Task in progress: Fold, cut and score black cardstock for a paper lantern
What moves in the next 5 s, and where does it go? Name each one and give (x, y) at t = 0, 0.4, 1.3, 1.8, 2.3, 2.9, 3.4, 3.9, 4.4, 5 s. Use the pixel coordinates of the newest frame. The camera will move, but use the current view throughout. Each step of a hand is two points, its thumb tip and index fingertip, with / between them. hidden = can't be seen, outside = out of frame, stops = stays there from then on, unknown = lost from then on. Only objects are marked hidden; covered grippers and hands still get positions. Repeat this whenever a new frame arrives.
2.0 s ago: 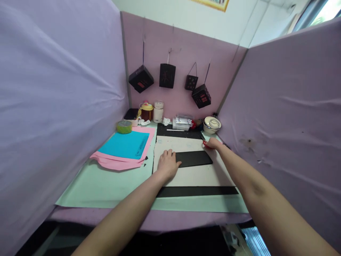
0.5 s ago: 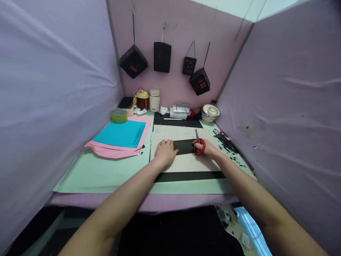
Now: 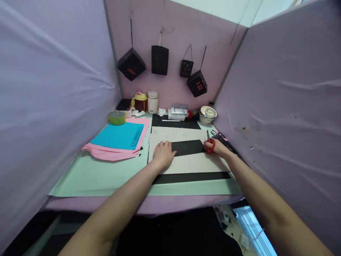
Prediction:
red-handled scissors: (209, 144) (210, 144) (201, 144) (185, 145) (177, 147) (170, 148) (167, 149) (164, 150) (164, 149) (171, 146)
left hand: (176, 151)/(171, 144) (176, 151)/(171, 144) (167, 150)/(170, 144) (163, 152)/(169, 147) stops
right hand: (205, 145)/(204, 145) (207, 145)/(206, 145) (196, 141)/(198, 147) (180, 143)/(180, 147) (172, 144)/(172, 149) (164, 144)/(165, 149) (162, 145)/(163, 149) (159, 146)/(161, 147) (159, 145)/(160, 146) (164, 142)/(166, 146)

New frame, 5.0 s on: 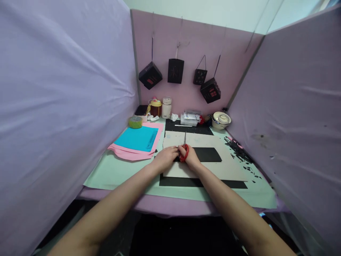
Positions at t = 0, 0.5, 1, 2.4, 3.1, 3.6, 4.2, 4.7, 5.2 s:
folded black cardstock sheet: (199, 154) (199, 154) (199, 152) (194, 155) (190, 155) (190, 155) (190, 155) (191, 155) (187, 156)
red-handled scissors: (184, 150) (205, 150) (226, 143) (220, 143) (211, 142) (196, 152) (220, 150) (211, 149) (197, 152)
left hand: (175, 157)/(181, 156) (180, 170)/(180, 161) (189, 161)/(188, 151) (191, 167)/(192, 156) unknown
right hand: (178, 146)/(179, 149) (199, 148)/(199, 150) (219, 141)/(224, 139) (200, 148)/(201, 147) (204, 143)/(202, 140) (191, 154)/(190, 152) (215, 152)/(216, 150) (205, 146)/(206, 152) (193, 149)/(195, 157)

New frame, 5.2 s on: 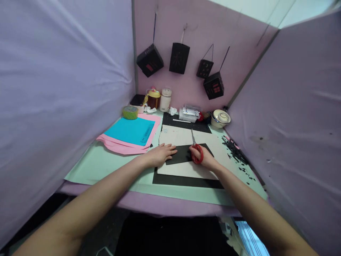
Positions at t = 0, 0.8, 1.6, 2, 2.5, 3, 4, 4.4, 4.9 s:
folded black cardstock sheet: (185, 154) (188, 153) (188, 153) (184, 154) (188, 152) (190, 148) (191, 140) (174, 128) (171, 132)
red-handled scissors: (196, 151) (176, 155) (168, 156) (194, 151) (213, 139) (212, 135) (219, 136) stops
left hand: (172, 156)/(178, 152) (170, 156)/(176, 152) (165, 155)/(172, 152) (163, 155)/(171, 154) (169, 153)/(170, 153) (178, 151)/(175, 144) (177, 137)/(178, 133) (174, 127)/(171, 128) (174, 132)/(172, 129)
right hand: (192, 147)/(193, 155) (171, 151)/(173, 157) (162, 152)/(164, 158) (190, 147)/(191, 153) (208, 139)/(214, 137) (208, 131)/(211, 132) (215, 139)/(212, 141) (195, 142)/(192, 144) (179, 154)/(181, 139)

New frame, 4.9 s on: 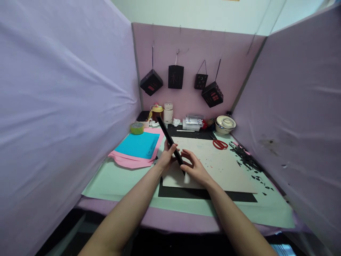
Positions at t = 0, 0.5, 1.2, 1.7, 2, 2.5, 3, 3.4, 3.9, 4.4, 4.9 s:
folded black cardstock sheet: (171, 144) (180, 144) (183, 138) (183, 132) (187, 134) (190, 140) (191, 145) (188, 145) (183, 138) (186, 145) (192, 144)
left hand: (175, 144)/(174, 140) (166, 139)/(179, 140) (165, 136)/(170, 137) (178, 148)/(159, 135) (176, 146)/(159, 134) (178, 150)/(164, 135) (177, 150)/(167, 136) (183, 157)/(170, 138) (170, 150)/(165, 136) (156, 141)/(163, 142) (166, 146)/(160, 141)
right hand: (182, 165)/(183, 150) (203, 150)/(203, 146) (201, 153)/(198, 147) (205, 154)/(198, 147) (211, 153)/(200, 147) (209, 153)/(203, 148) (215, 157)/(207, 155) (208, 153)/(197, 149) (207, 152)/(201, 148) (223, 157)/(220, 154) (215, 171)/(214, 160)

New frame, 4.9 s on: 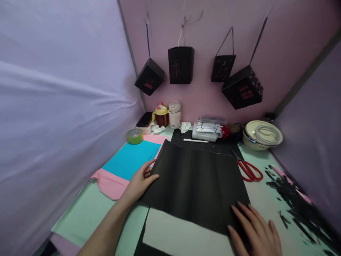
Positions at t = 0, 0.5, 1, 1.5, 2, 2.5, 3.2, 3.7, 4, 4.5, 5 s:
folded black cardstock sheet: (194, 185) (197, 178) (190, 185) (183, 189) (187, 187) (183, 190) (198, 197) (198, 198) (198, 196) (192, 195) (192, 204)
clear plastic ruler: (150, 161) (150, 161) (150, 161) (150, 161) (150, 161) (150, 161) (149, 159) (149, 159) (143, 156) (241, 201) (212, 176)
left hand: (159, 174)/(156, 160) (154, 167)/(153, 159) (151, 170)/(152, 158) (149, 173)/(153, 165) (153, 178)/(155, 174) (145, 172)/(143, 165) (142, 174)/(139, 167) (141, 164)/(143, 162) (135, 165)/(138, 164) (244, 244)/(244, 241) (213, 208)/(204, 197)

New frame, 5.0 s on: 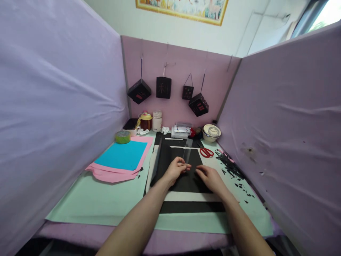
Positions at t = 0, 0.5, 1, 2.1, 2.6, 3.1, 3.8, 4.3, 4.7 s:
clear plastic ruler: (187, 154) (189, 161) (186, 166) (186, 177) (185, 178) (188, 179) stops
white pen: (174, 139) (174, 139) (174, 139) (174, 139) (174, 139) (185, 148) (214, 171) (206, 175) (206, 177)
left hand: (189, 167)/(184, 163) (189, 163)/(187, 164) (188, 163)/(186, 165) (188, 174)/(188, 167) (187, 176)/(187, 167) (187, 176)/(187, 168) (190, 176)/(191, 167) stops
right hand: (197, 170)/(195, 169) (190, 162)/(190, 166) (196, 162)/(194, 162) (209, 155)/(206, 153) (189, 144)/(186, 143) unknown

